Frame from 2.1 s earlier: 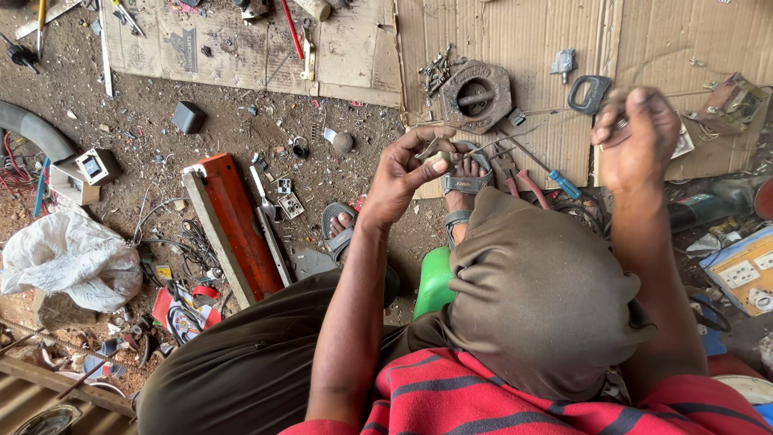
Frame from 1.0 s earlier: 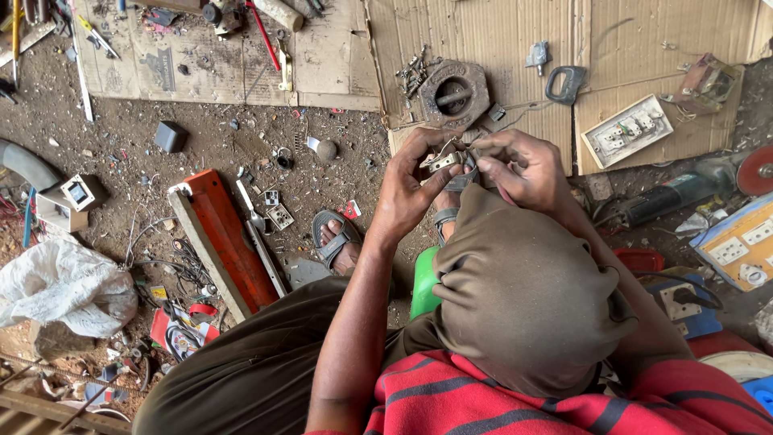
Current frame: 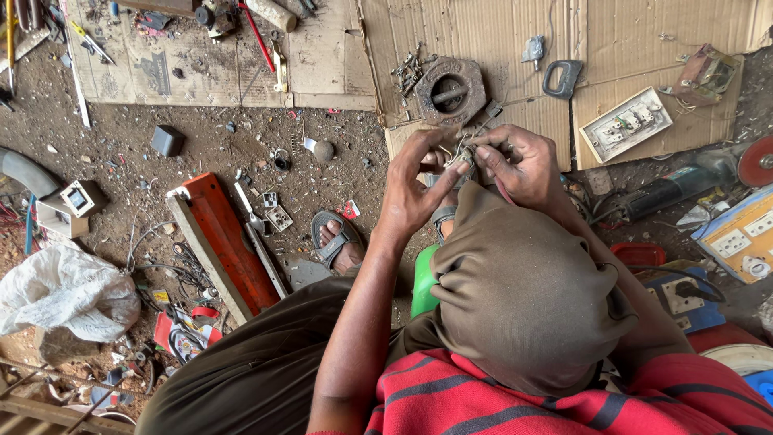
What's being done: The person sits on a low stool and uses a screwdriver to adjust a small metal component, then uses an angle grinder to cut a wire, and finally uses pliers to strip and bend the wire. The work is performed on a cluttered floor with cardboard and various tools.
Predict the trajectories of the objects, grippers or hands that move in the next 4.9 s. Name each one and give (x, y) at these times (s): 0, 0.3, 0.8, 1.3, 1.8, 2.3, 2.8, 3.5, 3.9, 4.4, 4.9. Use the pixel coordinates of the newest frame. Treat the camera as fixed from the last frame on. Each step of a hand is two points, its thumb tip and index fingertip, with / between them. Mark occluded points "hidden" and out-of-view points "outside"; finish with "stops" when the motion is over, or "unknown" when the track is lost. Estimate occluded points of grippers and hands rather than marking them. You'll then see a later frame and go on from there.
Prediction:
small switch component with wires: (461, 160) (445, 115) (452, 105) (456, 96) (455, 95) (455, 95) (455, 95) (455, 95) (471, 91) stops
angle grinder with red disc: (693, 181) (693, 181) (693, 181) (693, 181) (705, 175) (653, 123) (567, 67) (574, 96) (540, 123) (515, 112) (512, 115)
left hand: (464, 169)/(451, 135) (447, 117)/(442, 109) (451, 118)/(444, 109) (453, 123)/(454, 111) (461, 125)/(453, 103) (560, 192)/(567, 139) (542, 189)/(545, 130) (423, 133)/(441, 101) (463, 121)/(467, 107) stops
right hand: (481, 152)/(474, 144) (508, 135)/(507, 117) (630, 180)/(635, 168) (644, 183)/(671, 172) (666, 174)/(692, 193) (642, 164)/(636, 139) (597, 102)/(593, 75) (591, 128)/(609, 106) (550, 166)/(577, 137) (527, 160)/(557, 131) (523, 161)/(551, 132)

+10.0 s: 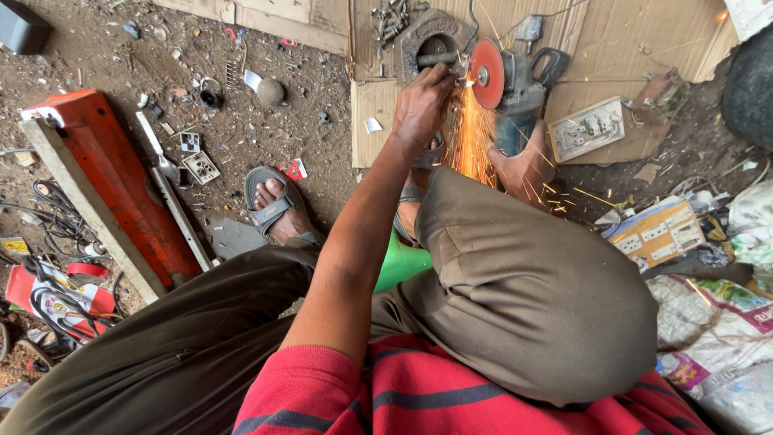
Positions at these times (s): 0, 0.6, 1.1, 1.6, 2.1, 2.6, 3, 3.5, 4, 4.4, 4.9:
small switch component with wires: (460, 69) (461, 72) (461, 68) (464, 76) (460, 76) (446, 70) (444, 61) (440, 50) stops
angle grinder with red disc: (516, 121) (516, 124) (518, 122) (539, 127) (556, 146) (575, 160) (582, 158) (599, 149) (631, 122) (649, 152) (677, 174)
left hand: (450, 97)/(455, 80) (455, 94)/(456, 81) (453, 90)/(453, 80) (459, 94)/(455, 80) (452, 91)/(457, 82) (447, 70)/(447, 68) (430, 73)/(426, 67) (483, 123)/(486, 99) (529, 191)/(574, 192) (529, 197)/(572, 170) (427, 98)/(422, 53)
right hand: (492, 148)/(527, 127) (492, 151)/(534, 119) (493, 150)/(535, 121) (509, 151)/(539, 126) (526, 165)/(551, 142) (544, 170)/(568, 152) (557, 173)/(566, 163) (572, 167)/(569, 156) (605, 139)/(577, 132) (628, 159)/(620, 144) (666, 158)/(669, 175)

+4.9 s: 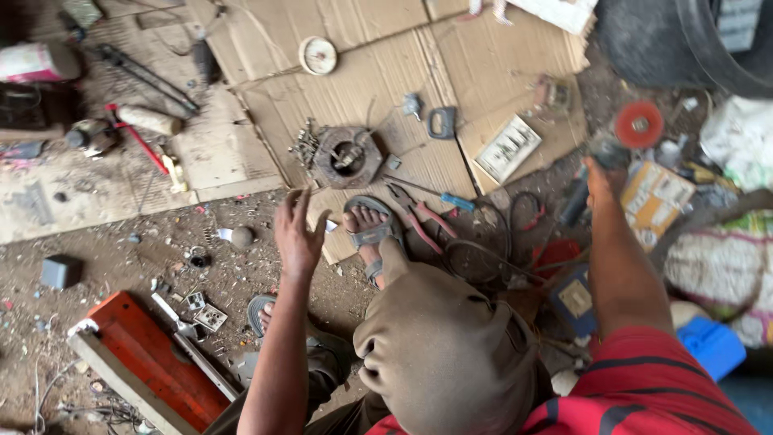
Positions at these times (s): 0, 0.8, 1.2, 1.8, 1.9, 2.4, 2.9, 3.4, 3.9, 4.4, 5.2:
small switch component with wires: (347, 157) (347, 157) (347, 157) (341, 164) (339, 165) (389, 163) (391, 162) (395, 172) (411, 180) (398, 181) (379, 175)
angle grinder with red disc: (605, 164) (583, 173) (564, 186) stops
pliers with pink-red handles: (417, 211) (417, 211) (417, 211) (417, 211) (417, 211) (417, 211) (417, 211) (417, 211) (417, 211) (417, 211) (437, 206)
left hand: (331, 212)/(308, 186) (333, 194)/(299, 164) (338, 189)/(311, 157) (318, 185)/(310, 175) (317, 191)/(308, 181) (372, 177)/(377, 181) (373, 179)/(381, 179) (376, 183)/(383, 187) (395, 184)/(398, 194) (382, 194)/(381, 189) (356, 215)/(357, 194)
right hand: (585, 156)/(602, 167) (546, 177)/(579, 175) (549, 184)/(576, 163) (375, 179)/(364, 163) (368, 175)/(358, 159) (410, 182)/(408, 163) (412, 183)/(409, 171) (381, 180)/(382, 173) (407, 166)/(413, 171) (411, 217)/(420, 210) (440, 237)/(430, 217)

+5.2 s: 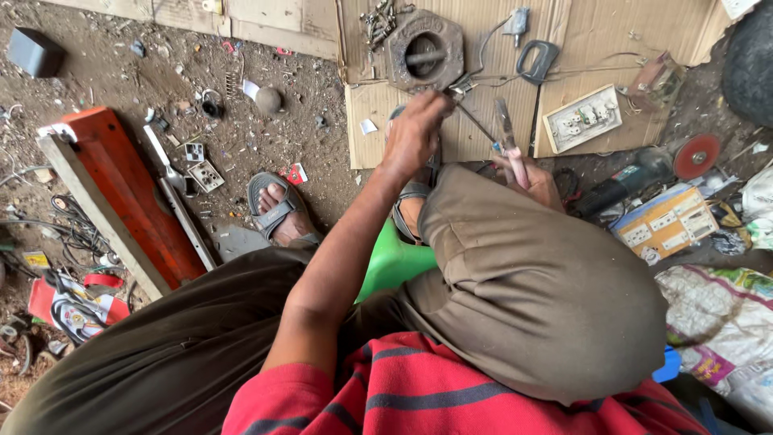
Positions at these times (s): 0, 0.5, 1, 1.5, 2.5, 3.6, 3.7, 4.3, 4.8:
small switch component with wires: (457, 89) (467, 102) (469, 111) (470, 118) (469, 102) (485, 117) stops
pliers with pink-red handles: (511, 146) (504, 150) (508, 149) (507, 158) (495, 147) (514, 153) (511, 148) (517, 152) (518, 154)
left hand: (434, 122)/(448, 99) (452, 138)/(465, 126) (459, 145)/(457, 138) (440, 156)/(469, 148) (455, 98)/(460, 136) (459, 104)/(482, 136) (459, 105)/(482, 137) (455, 111)/(483, 114) (455, 113)/(486, 118)
right hand: (505, 180)/(501, 155) (525, 192)/(514, 168) (532, 182)/(516, 173) (514, 199)/(510, 195) (491, 184)/(491, 164) (519, 175)/(508, 154) (520, 175)/(509, 155) (513, 181)/(514, 158) (525, 181)/(522, 158)

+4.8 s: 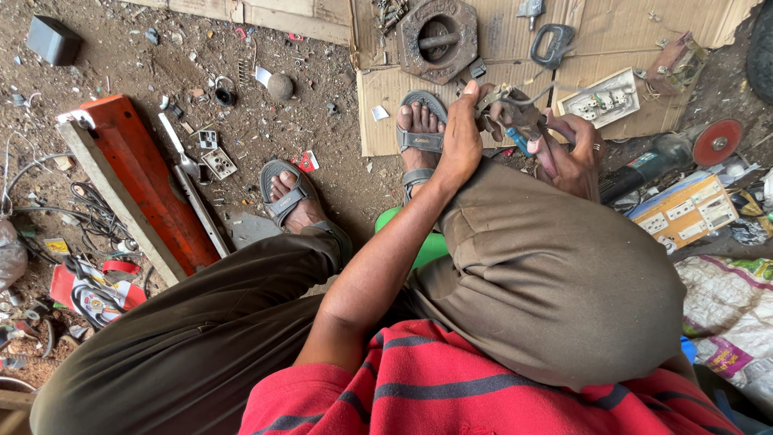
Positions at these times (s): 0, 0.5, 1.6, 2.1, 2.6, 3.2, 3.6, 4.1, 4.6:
small switch component with wires: (498, 94) (502, 83) (511, 74) (521, 87) (514, 80) (496, 88) (478, 60) (440, 58) (429, 56)
pliers with pink-red handles: (534, 129) (532, 125) (535, 122) (545, 132) (555, 120) (582, 130) (543, 126) (495, 109) (475, 89)
left hand: (468, 88)/(500, 93) (473, 84)/(493, 101) (497, 89)/(508, 92) (514, 106)/(512, 93) (510, 106)/(500, 88) (496, 107)/(485, 96) (461, 72)/(471, 88) (440, 66)/(435, 69) (426, 64)/(420, 83)
right hand: (540, 162)/(537, 137) (525, 161)/(534, 122) (530, 152)/(528, 134) (530, 169)/(528, 136) (553, 145)/(554, 123) (580, 146)/(577, 137) (534, 152)/(533, 139) (504, 139)/(499, 116) (485, 101)/(475, 75)

